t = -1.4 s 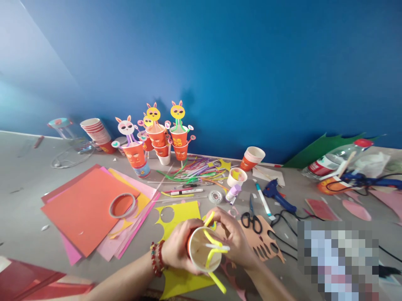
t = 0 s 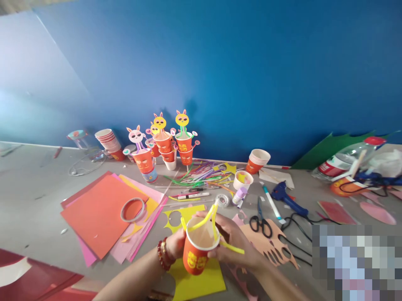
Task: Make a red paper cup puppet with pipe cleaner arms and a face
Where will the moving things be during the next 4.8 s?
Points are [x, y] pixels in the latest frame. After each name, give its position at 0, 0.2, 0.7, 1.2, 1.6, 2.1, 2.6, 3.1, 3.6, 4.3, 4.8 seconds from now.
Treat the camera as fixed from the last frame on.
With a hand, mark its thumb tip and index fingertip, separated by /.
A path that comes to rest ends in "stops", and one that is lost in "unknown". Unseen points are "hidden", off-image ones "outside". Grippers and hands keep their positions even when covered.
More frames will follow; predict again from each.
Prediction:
red paper cup with yellow pipe cleaner arms: [200, 245] [207, 231] [208, 225] [208, 232] [209, 237] [212, 240] [213, 242] [213, 242] [214, 242] [213, 243] [214, 235]
left hand: [186, 229]/[220, 236] [193, 215]/[207, 209] [202, 242]/[201, 203] [202, 247]/[206, 208] [207, 256]/[212, 215] [209, 260]/[216, 218] [210, 260]/[215, 217] [212, 261]/[208, 206] [215, 267]/[208, 206] [213, 266]/[211, 208] [214, 257]/[208, 216]
right hand: [208, 261]/[198, 216] [210, 246]/[206, 208] [209, 238]/[210, 207] [229, 228]/[216, 213] [217, 233]/[210, 229] [214, 235]/[210, 228] [211, 231]/[211, 229] [212, 232]/[209, 230] [211, 229]/[209, 230] [211, 229]/[210, 226] [218, 229]/[216, 223]

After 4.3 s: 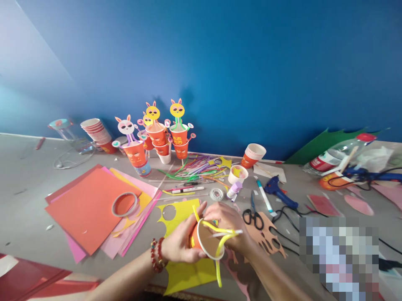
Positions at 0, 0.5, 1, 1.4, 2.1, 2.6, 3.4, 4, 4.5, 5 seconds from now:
red paper cup with yellow pipe cleaner arms: [207, 238] [208, 231] [209, 232] [208, 230] [207, 232] [209, 230] [198, 221] stops
left hand: [207, 262]/[205, 203] [208, 253]/[202, 211] [210, 260]/[206, 212] [210, 251]/[205, 211] [210, 250]/[210, 216] [207, 243]/[208, 215] unknown
right hand: [205, 225]/[204, 222] [213, 226]/[210, 219] [212, 222]/[209, 218] [214, 227]/[210, 216] [211, 214]/[210, 215] [211, 213]/[211, 215] [209, 234]/[200, 234] [209, 235]/[201, 234] [213, 234]/[205, 234] [209, 235]/[201, 241]

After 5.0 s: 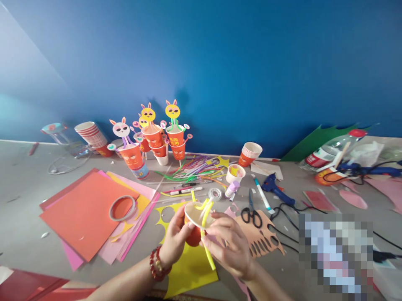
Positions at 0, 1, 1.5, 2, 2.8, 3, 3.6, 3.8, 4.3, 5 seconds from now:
left hand: [194, 220]/[194, 203] [196, 229]/[192, 205] [196, 227]/[191, 204] [197, 230]/[191, 205] [197, 232]/[192, 206] [197, 232]/[191, 206] [197, 230]/[192, 205] [198, 230]/[193, 204] [199, 230]/[196, 209] [208, 245]/[196, 208]
right hand: [207, 236]/[200, 242] [212, 239]/[208, 245] [211, 238]/[208, 233] [212, 233]/[209, 234] [211, 230]/[211, 234] [212, 229]/[212, 233] [210, 229]/[212, 233] [211, 227]/[213, 231] [214, 227]/[216, 225] [209, 233]/[211, 233]

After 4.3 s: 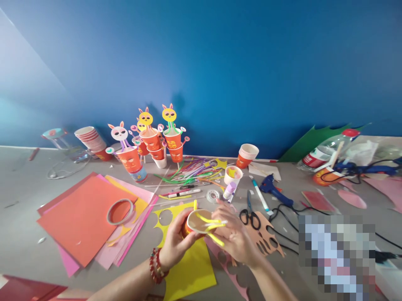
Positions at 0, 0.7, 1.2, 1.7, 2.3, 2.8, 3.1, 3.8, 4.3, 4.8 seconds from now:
red paper cup with yellow pipe cleaner arms: [198, 223] [195, 226] [195, 229] [195, 227] [188, 242] [191, 255] [195, 258] [195, 254] [188, 247] [189, 245]
left hand: [197, 232]/[194, 211] [205, 247]/[193, 210] [206, 243]/[196, 211] [202, 247]/[194, 211] [177, 226]/[203, 225] [180, 227]/[209, 249] [187, 233]/[210, 263] [183, 228]/[208, 251] [178, 221]/[203, 237] [179, 219]/[205, 233]
right hand: [210, 228]/[213, 226] [206, 235]/[208, 235] [206, 235]/[207, 235] [205, 240]/[206, 242] [218, 224]/[214, 223] [219, 226]/[210, 217] [210, 238]/[207, 227] [204, 227]/[209, 231] [208, 230]/[213, 230] [213, 230]/[217, 231]

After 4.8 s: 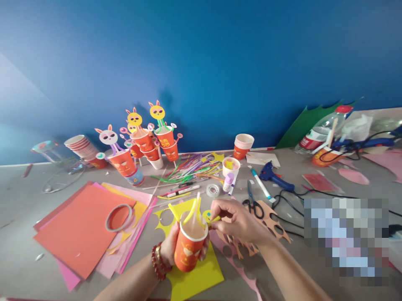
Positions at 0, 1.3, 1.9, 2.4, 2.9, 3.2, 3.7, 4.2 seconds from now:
red paper cup with yellow pipe cleaner arms: [190, 242] [188, 247] [190, 251] [190, 241] [194, 246] [195, 246] [193, 245] [191, 241]
left hand: [178, 217]/[206, 229] [177, 219]/[200, 247] [180, 227]/[202, 251] [178, 214]/[206, 232] [185, 226]/[208, 238] [180, 225]/[209, 238] [179, 224]/[211, 235] [175, 217]/[206, 232]
right hand: [213, 224]/[218, 224] [207, 235]/[204, 231] [209, 240]/[205, 237] [213, 212]/[208, 208] [192, 215]/[199, 220] [191, 217]/[201, 217] [191, 210]/[200, 216] [198, 207]/[200, 214]

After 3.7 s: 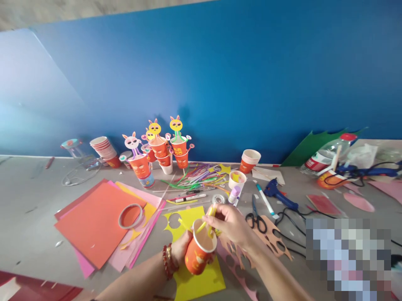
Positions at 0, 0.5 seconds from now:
right hand: [202, 215]/[209, 222] [210, 212]/[210, 219]

